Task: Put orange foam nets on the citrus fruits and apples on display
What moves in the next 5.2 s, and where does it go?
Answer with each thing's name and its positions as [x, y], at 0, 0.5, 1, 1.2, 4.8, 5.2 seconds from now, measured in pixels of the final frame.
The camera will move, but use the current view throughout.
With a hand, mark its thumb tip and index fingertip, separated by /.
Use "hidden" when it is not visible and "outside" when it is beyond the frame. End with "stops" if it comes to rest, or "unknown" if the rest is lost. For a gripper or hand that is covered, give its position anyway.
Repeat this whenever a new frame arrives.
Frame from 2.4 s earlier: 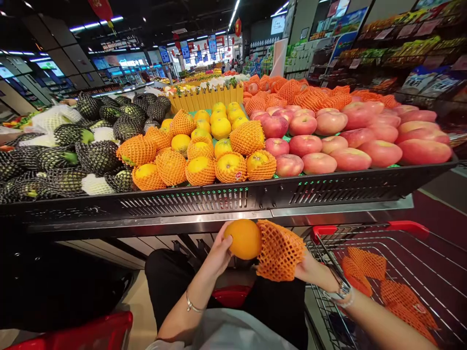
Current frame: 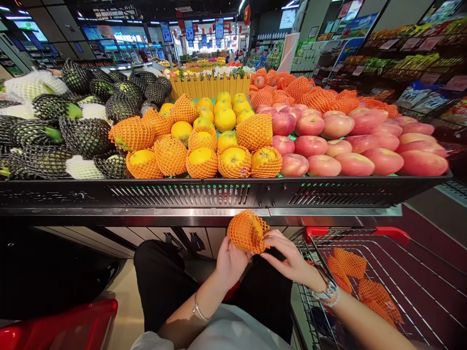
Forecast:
yellow-orange fruit: [247, 232] [253, 238] [254, 239] [252, 236] [225, 122] [225, 122]
orange foam net: [248, 232] [255, 238] [254, 239] [252, 236] [225, 124] [225, 124]
orange foam net: [339, 274] [339, 274] [339, 274] [339, 274] hidden [307, 210]
left hand: [232, 231]/[242, 227] [240, 233]/[249, 231] [244, 238]/[245, 234] [241, 239]/[240, 231] [194, 239]/[212, 284] unknown
right hand: [262, 254]/[260, 250] [270, 260]/[264, 252] [266, 272]/[263, 269] [269, 262]/[263, 255] unknown

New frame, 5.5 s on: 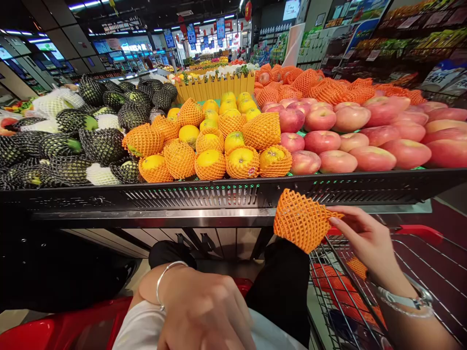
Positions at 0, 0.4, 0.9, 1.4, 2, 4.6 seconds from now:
orange foam net: [302, 220] [291, 227] [281, 238] [253, 219] [284, 224] [280, 252]
right hand: [329, 218]/[326, 211] [315, 222]/[311, 218] [297, 228]/[291, 222] [281, 262]/[266, 249] [304, 256]/[299, 228] [279, 267]/[265, 242]

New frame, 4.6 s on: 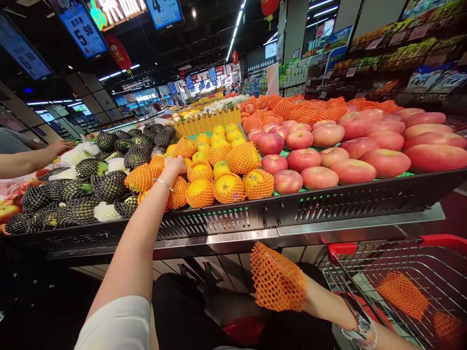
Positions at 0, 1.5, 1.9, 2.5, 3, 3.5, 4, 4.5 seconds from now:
yellow fruit with a green tip: hidden [232, 255] [243, 256] [259, 269] [256, 263] [266, 271] [262, 258] [264, 268]
orange foam net: [277, 279] hidden hidden [288, 279] [264, 264] [272, 272] [266, 258] [267, 268]
left hand: [190, 172]/[179, 159] [223, 269]/[224, 232] [231, 264]/[231, 239] [275, 298]/[255, 250] [239, 255]/[249, 245] [254, 264]/[257, 256] [245, 257]/[251, 251] [254, 264]/[255, 259]

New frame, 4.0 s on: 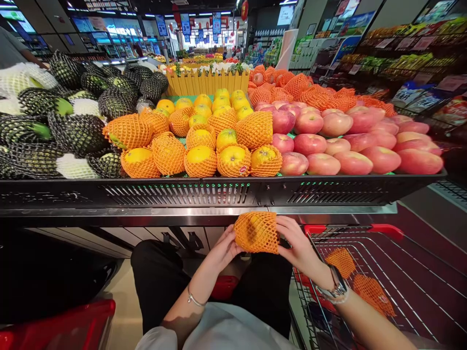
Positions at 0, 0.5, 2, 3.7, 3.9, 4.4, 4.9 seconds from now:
yellow fruit with a green tip: [255, 232] [255, 241] [282, 244] [172, 120] stops
orange foam net: [257, 232] [256, 241] [282, 244] [177, 123] stops
orange foam net: [340, 262] [340, 262] [340, 262] hidden [347, 244] [318, 215] [262, 243]
left hand: [238, 230]/[242, 225] [246, 237]/[245, 233] [246, 228]/[261, 226] [167, 174]/[166, 151] [172, 214]/[176, 200] [232, 236]/[239, 229] [246, 238]/[252, 248]
right hand: [273, 241]/[268, 225] [267, 253]/[260, 226] [289, 263]/[303, 229] unknown

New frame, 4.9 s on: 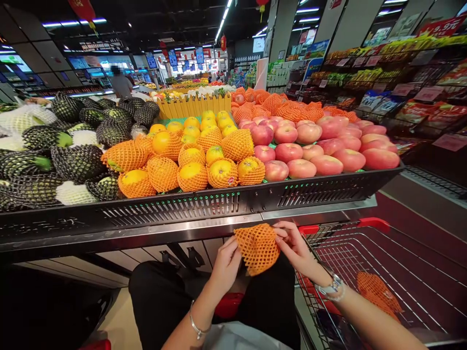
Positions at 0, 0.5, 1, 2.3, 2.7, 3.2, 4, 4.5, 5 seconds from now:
yellow oval fruit: [215, 155] [215, 155] [215, 155] [211, 146] [169, 107] [233, 230] [245, 245] [255, 246] [255, 249]
orange foam net: [258, 248] [255, 247] [261, 248] [271, 223] [274, 218] [273, 247] [261, 248] stops
left hand: [242, 244]/[249, 255] [241, 256]/[252, 240] [254, 256]/[262, 236] [216, 147]/[206, 134] [145, 96]/[174, 101] [220, 234]/[226, 217] [239, 242]/[241, 231] [238, 237]/[251, 239] [239, 238]/[252, 244]
right hand: [278, 237]/[273, 227] [264, 236]/[266, 233] [263, 252]/[272, 262] [272, 230]/[262, 225] [276, 225]/[266, 216] [281, 256]/[275, 258] [261, 255]/[252, 250] [265, 258]/[255, 238] [257, 263]/[250, 236]

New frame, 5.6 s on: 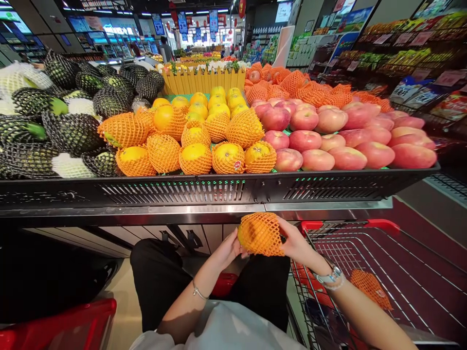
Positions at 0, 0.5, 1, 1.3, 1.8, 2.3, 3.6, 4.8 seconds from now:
yellow oval fruit: [257, 234] [258, 240] [259, 241] [254, 238] [249, 235] [252, 234] [265, 240] [215, 120]
orange foam net: [262, 234] [261, 241] [260, 242] [256, 238] [249, 235] [249, 234] [262, 240] [216, 121]
left hand: [239, 226]/[252, 238] [242, 234]/[247, 231] [250, 239]/[251, 232] [246, 232]/[252, 229] [243, 231]/[248, 235] [239, 228]/[250, 231] [241, 236]/[256, 227] [213, 142]/[208, 102]
right hand: [262, 244]/[260, 220] [259, 257]/[253, 223] [269, 252]/[255, 235] [270, 240]/[265, 229] [258, 249]/[253, 220] [260, 247]/[256, 218] [273, 267]/[274, 212] unknown

